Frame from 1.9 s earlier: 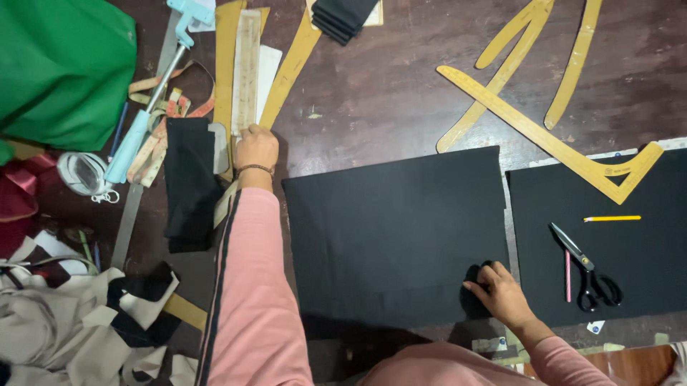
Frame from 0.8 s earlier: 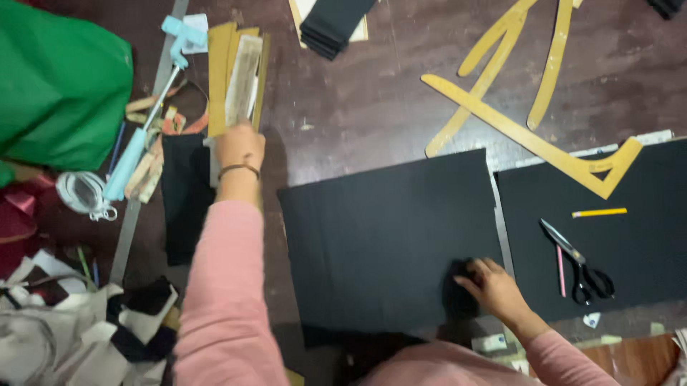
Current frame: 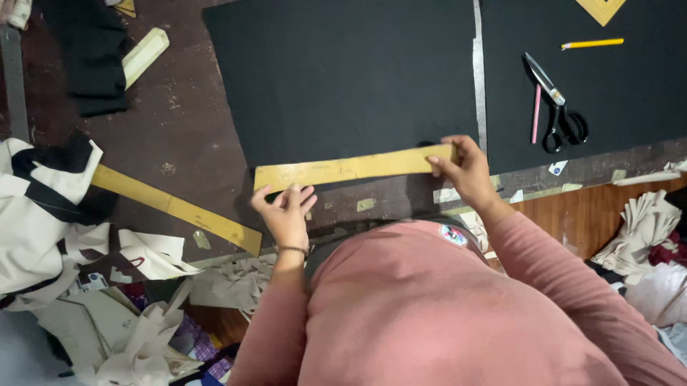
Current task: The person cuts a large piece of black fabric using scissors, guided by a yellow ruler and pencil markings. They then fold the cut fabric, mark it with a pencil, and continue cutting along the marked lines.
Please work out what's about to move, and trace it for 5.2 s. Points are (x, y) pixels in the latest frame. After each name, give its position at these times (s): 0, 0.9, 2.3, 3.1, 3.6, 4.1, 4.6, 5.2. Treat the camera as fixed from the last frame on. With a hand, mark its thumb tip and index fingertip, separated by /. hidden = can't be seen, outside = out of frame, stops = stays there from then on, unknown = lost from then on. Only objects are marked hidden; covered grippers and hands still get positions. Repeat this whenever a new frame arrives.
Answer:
left hand: (295, 187)/(267, 188) (260, 196)/(249, 189) (259, 171)/(255, 168) (250, 169)/(252, 165) (267, 190)/(261, 187) stops
right hand: (430, 158)/(443, 142) (479, 147)/(489, 143) (468, 133)/(470, 125) (471, 129)/(479, 120) (451, 155)/(461, 150) stops

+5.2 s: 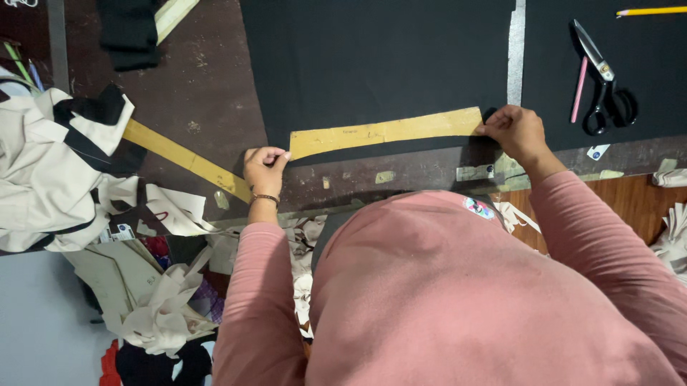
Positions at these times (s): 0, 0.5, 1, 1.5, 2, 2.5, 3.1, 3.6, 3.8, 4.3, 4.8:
black-handled scissors: (606, 75) (606, 75) (606, 75) (606, 75) (606, 75) (611, 74) (607, 86) (586, 86) (573, 84) (564, 79) (543, 81)
large black fabric piece: (381, 54) (381, 54) (380, 44) (380, 31) (378, 51) stops
left hand: (289, 154)/(281, 152) (275, 140)/(272, 135) (279, 132)/(276, 129) (273, 127)/(271, 117) (286, 157)/(278, 143) (393, 171)/(405, 146) (444, 174)/(450, 143) (444, 176)/(448, 147) stops
right hand: (479, 131)/(489, 123) (484, 127)/(492, 121) (496, 115)/(503, 101) (500, 111)/(511, 103) (486, 127)/(497, 117) (591, 122)/(616, 107) (637, 119)/(623, 110) (613, 108)/(614, 103) (598, 105)/(597, 98) (586, 102)/(589, 93) (563, 107)/(571, 89)

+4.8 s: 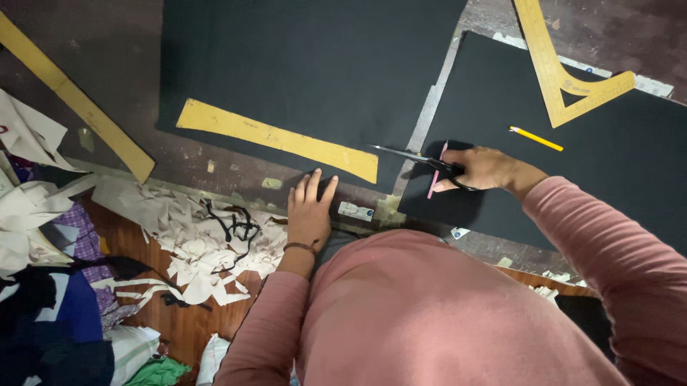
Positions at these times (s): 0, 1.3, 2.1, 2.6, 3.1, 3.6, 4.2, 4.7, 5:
black-handled scissors: (423, 161) (368, 150) (326, 140) (309, 132) (288, 125) (258, 116) (225, 107) (185, 96) (165, 90)
left hand: (323, 208)/(334, 180) (323, 206)/(332, 179) (277, 166)/(266, 146) (250, 148)/(222, 124) (249, 147)/(219, 124) (248, 146)/(217, 124) (250, 148)/(216, 122) (248, 147)/(213, 122) (247, 146)/(218, 126)
right hand: (433, 189)/(450, 175) (385, 179)/(407, 167) (351, 172)/(377, 158) (337, 161)/(346, 145) (327, 155)/(335, 141) (293, 151)/(310, 134) (270, 139)/(281, 126) (237, 131)/(249, 117) (217, 129)/(236, 114)

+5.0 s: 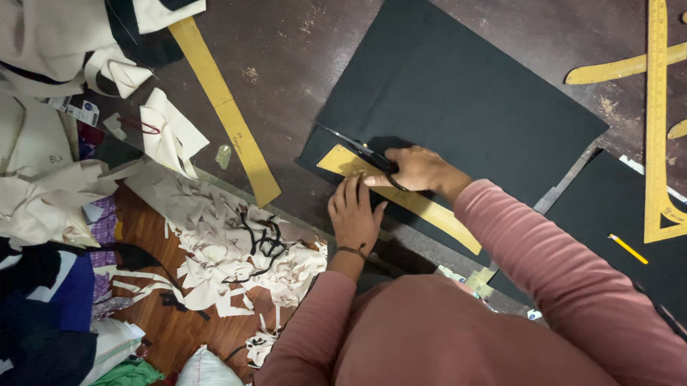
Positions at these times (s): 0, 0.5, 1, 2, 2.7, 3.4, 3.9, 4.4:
black-handled scissors: (363, 150) (462, 153) (576, 139) (251, 242) (238, 213) (237, 214) (248, 208) (249, 203)
large black fabric piece: (451, 131) (451, 131) (463, 90) (469, 59) stops
narrow black fabric strip: hidden hidden (421, 206) (395, 203) (400, 191) stops
left hand: (384, 201)/(365, 177) (369, 160)/(382, 139) (368, 134)/(387, 131) (292, 183)/(296, 185) (305, 204)/(331, 210) stops
right hand: (374, 185)/(384, 170) (458, 188)/(475, 172) (540, 160)/(566, 167) (230, 250)/(221, 239) (215, 224)/(206, 208) (213, 224)/(204, 206) (229, 222)/(215, 198) (226, 219)/(216, 190)

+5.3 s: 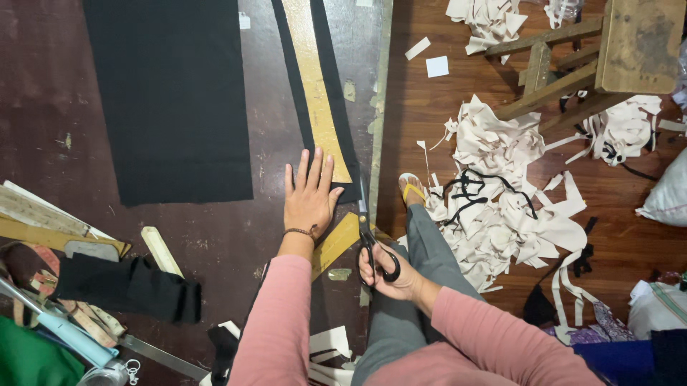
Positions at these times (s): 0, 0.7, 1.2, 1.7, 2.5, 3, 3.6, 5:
black-handled scissors: (364, 222) (359, 201) (354, 175) (355, 158) (347, 124) (342, 96) (345, 86) outside
left hand: (343, 189)/(332, 157) (342, 188)/(330, 155) (341, 185)/(329, 155) (335, 116)/(323, 88) (333, 114)/(321, 85) (334, 111)/(321, 82) (318, 38)/(305, 11) (311, 34)/(299, 7)
right hand: (375, 242)/(363, 258) (365, 217)/(359, 234) (362, 191)/(356, 212) (369, 172)/(357, 195) (362, 137)/(349, 160) (360, 104)/(343, 130) (357, 94)/(347, 117) outside

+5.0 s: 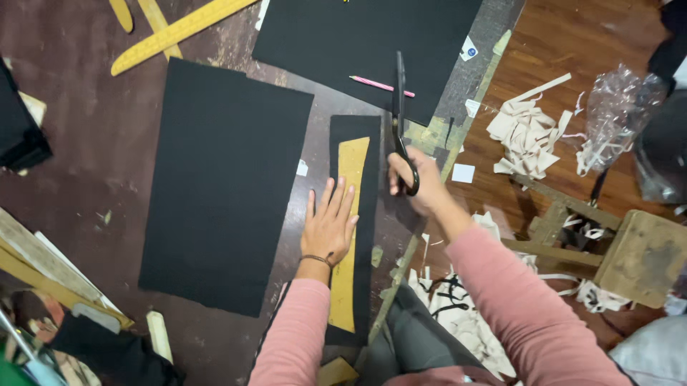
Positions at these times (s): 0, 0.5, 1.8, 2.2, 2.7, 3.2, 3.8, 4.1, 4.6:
yellow curved pattern ruler: (345, 234) (345, 234) (345, 234) (345, 234) (345, 234) (308, 219) (320, 225) stops
large black fabric piece: (225, 188) (225, 188) (225, 188) (225, 188) (225, 188) (225, 188) (225, 188) (225, 188) (241, 201)
narrow black fabric strip: (350, 232) (350, 232) (333, 268) (336, 236) (343, 215) (319, 286) (9, 132) (99, 188) (99, 188)
left hand: (358, 216)/(354, 186) (332, 295)/(302, 278) (336, 349)/(326, 345) (351, 268)/(340, 275) (330, 264)/(322, 275) (301, 310)/(289, 308) outside (119, 223)/(119, 224) (265, 319)/(257, 311)
right hand: (390, 153)/(392, 169) (403, 181)/(416, 165) (363, 380)/(324, 341) (371, 290)/(338, 262) (360, 188)/(339, 177) (353, 169)/(339, 176) (359, 183)/(344, 183) (349, 174)/(345, 173) (313, 143)/(317, 140)

